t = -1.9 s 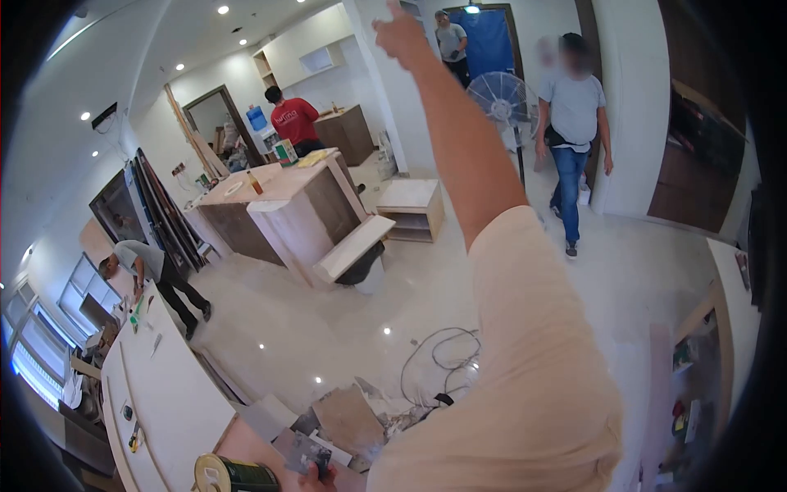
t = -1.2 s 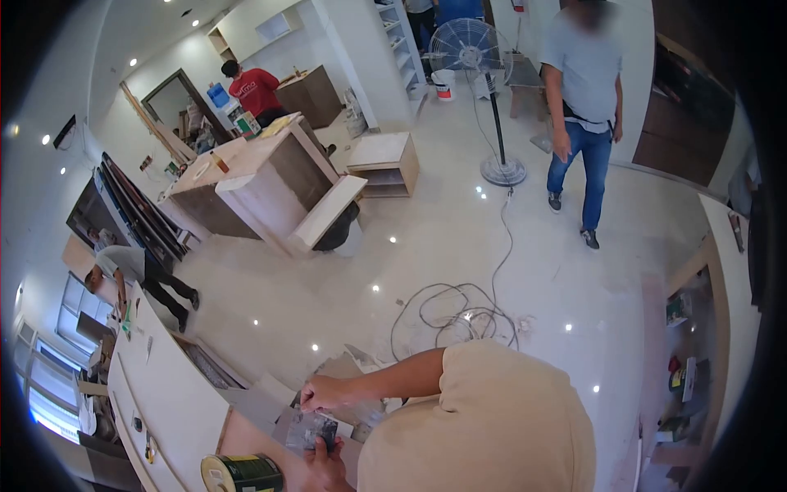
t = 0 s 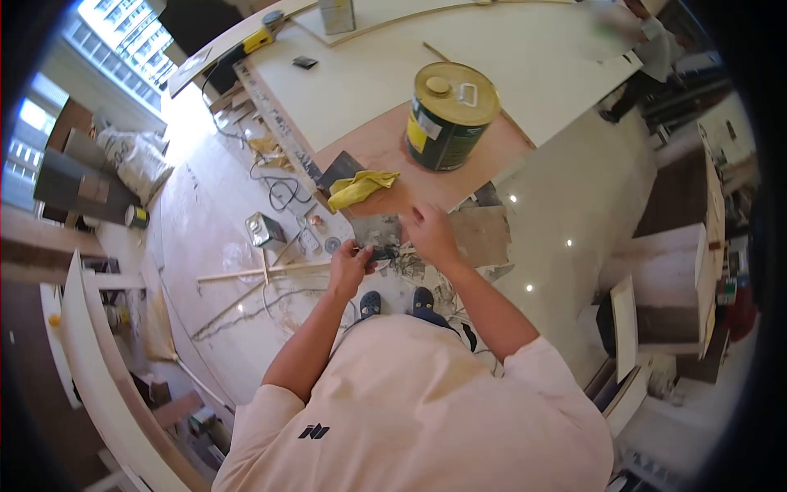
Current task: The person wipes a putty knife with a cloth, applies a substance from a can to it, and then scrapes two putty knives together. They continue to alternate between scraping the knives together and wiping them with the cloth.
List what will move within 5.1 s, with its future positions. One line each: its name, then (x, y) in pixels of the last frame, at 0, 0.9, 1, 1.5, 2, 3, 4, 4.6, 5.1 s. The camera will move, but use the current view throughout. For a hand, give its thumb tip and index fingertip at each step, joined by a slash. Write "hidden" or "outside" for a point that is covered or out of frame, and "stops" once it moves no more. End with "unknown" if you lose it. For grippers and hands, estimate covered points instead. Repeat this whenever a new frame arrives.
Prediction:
yellow cloth: (359, 188) (436, 225) (424, 215) (396, 212) (391, 226) hidden (395, 195) (433, 225) (384, 233)
left hand: (371, 247)/(371, 247) (372, 239)/(368, 245) (372, 237)/(368, 243) (383, 241)/(374, 241) (382, 238)/(372, 239) (380, 238)/(372, 239) (382, 242)/(373, 246) (382, 260)/(385, 252) (375, 242)/(373, 252)
right hand: (403, 220)/(409, 208) (427, 201)/(425, 195) (414, 205)/(416, 195) (394, 216)/(396, 208) (394, 222)/(393, 222) (395, 214)/(395, 215) (393, 194)/(393, 191) (426, 201)/(430, 195) (385, 235)/(384, 226)

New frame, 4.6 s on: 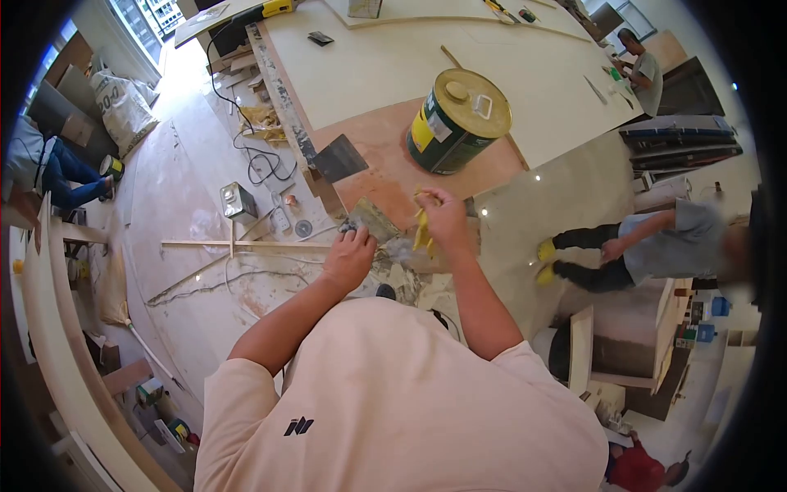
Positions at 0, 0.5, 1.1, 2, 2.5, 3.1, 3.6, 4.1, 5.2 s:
yellow cloth: (423, 225) (372, 225) (361, 193) (373, 209) (382, 196) (369, 196) (369, 197) (371, 194) (365, 205)
left hand: (365, 252)/(370, 243) (360, 232)/(356, 241) (361, 231)/(359, 239) (363, 231)/(359, 238) (361, 229)/(358, 232) (365, 232)/(365, 240) stops
right hand: (421, 200)/(424, 195) (372, 227)/(373, 217) (363, 199)/(367, 198) (372, 208)/(377, 207) (384, 192)/(390, 189) (367, 195)/(375, 195) (367, 196)/(376, 198) (367, 193)/(375, 193) (360, 214)/(366, 211)

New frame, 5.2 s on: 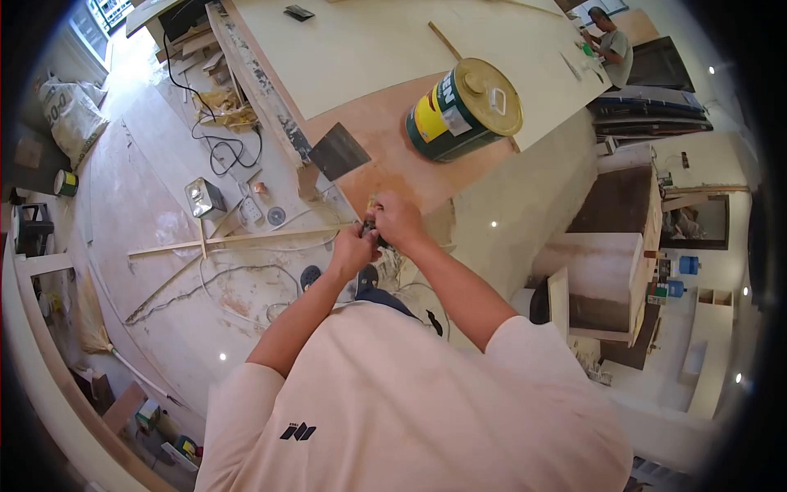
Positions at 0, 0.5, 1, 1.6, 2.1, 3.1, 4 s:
yellow cloth: (374, 203) (370, 200) (378, 202) (389, 204) (380, 202) (378, 211) (398, 228)
right hand: (369, 213)/(375, 209) (367, 199)/(375, 198) (376, 195)/(385, 195) (381, 171)/(390, 172) (378, 203)/(384, 198) (372, 216)/(381, 212) (385, 203)/(392, 202)

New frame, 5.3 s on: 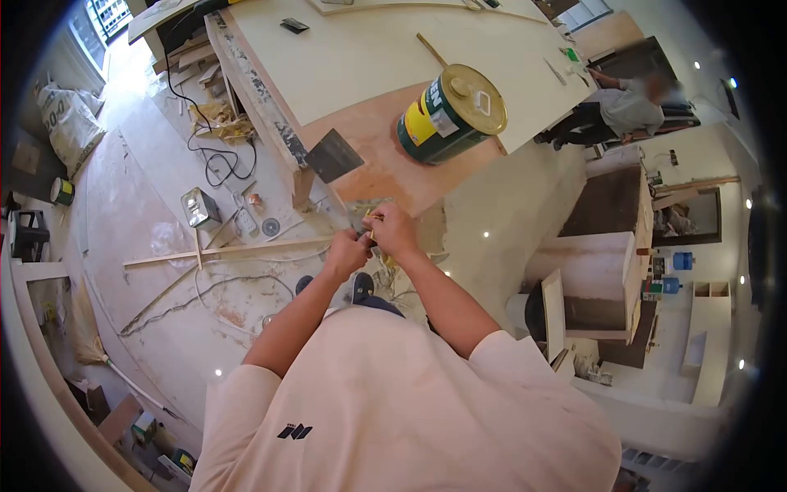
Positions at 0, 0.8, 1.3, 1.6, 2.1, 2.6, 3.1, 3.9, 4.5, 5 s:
stained wide putty knife: (363, 216) (384, 219) (378, 220) (383, 214) (381, 217) (380, 219) (388, 216) (380, 221) stops
yellow cloth: (373, 225) (395, 264) (355, 257) (385, 224) (374, 203) (372, 208) (378, 211) (357, 191) (356, 178) (372, 212)
left hand: (371, 232)/(368, 245) (398, 248)/(393, 243) (357, 236)/(354, 228) (386, 231)/(384, 226) (368, 203)/(369, 201) (367, 215)/(367, 211) (375, 215)/(373, 212) (361, 194)/(356, 190) (358, 183)/(355, 182) (374, 216)/(368, 218)
right hand: (368, 216)/(375, 216) (408, 229)/(401, 227) (405, 236)/(406, 243) (390, 223)/(391, 232) (386, 226)/(385, 240) (388, 228)/(391, 237) (391, 228)/(391, 235) (390, 227)/(390, 235) stops

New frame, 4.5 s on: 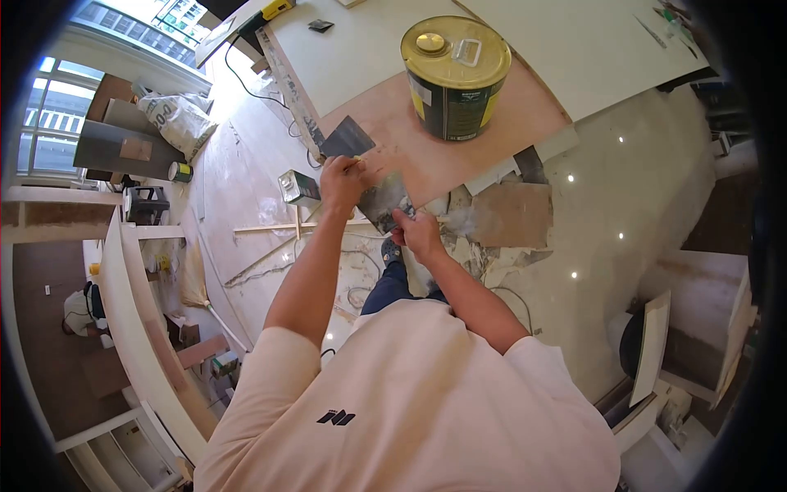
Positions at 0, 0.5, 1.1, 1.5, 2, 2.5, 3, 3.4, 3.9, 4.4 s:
stained wide putty knife: (385, 203) (391, 202) (393, 203) (394, 206) (395, 208) (401, 204) (399, 210) (397, 209) (398, 201) (394, 207)
yellow cloth: (358, 161) (374, 195) (387, 178) (386, 185) (390, 175) hidden hidden hidden (386, 188) (385, 185)
left hand: (360, 166)/(359, 165) (374, 198)/(369, 200) (388, 179)/(383, 181) (384, 187)/(381, 190) (390, 176)/(386, 178) (391, 178)/(386, 180) (394, 172)/(388, 174) (391, 174)/(390, 175) (390, 194)/(384, 195) (390, 163)/(386, 166)

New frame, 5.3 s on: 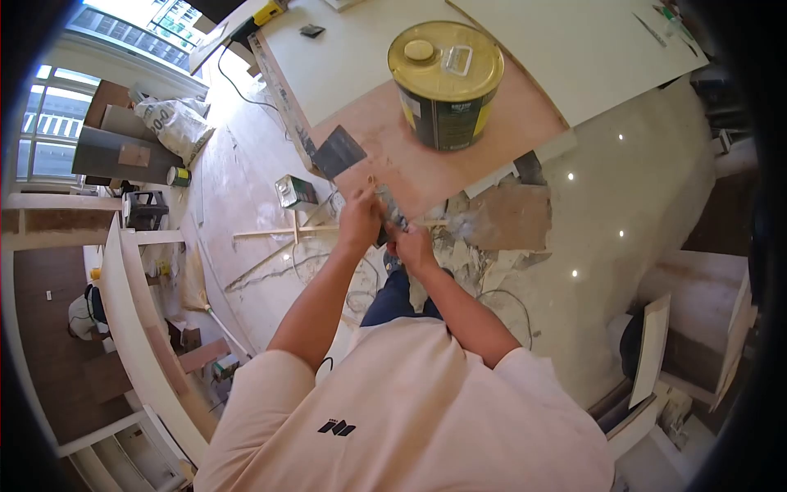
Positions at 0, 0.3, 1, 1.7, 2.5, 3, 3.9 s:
stained wide putty knife: (389, 214) (391, 215) (384, 216) (387, 210) (389, 209) (384, 209) (363, 219)
yellow cloth: (375, 191) (375, 186) (362, 200) (349, 214) (366, 199) (353, 190) (386, 250)
left hand: (379, 195)/(375, 195) (382, 188)/(376, 189) (370, 177)/(366, 180) (351, 219)/(346, 213) (364, 197)/(360, 197) (350, 187)/(345, 184) (366, 236)/(372, 230)
right hand: (387, 221)/(391, 237) (387, 221)/(392, 233) (389, 224)/(394, 235) (398, 217)/(403, 229) (389, 222)/(395, 236) (387, 222)/(394, 237) (392, 226)/(388, 221)

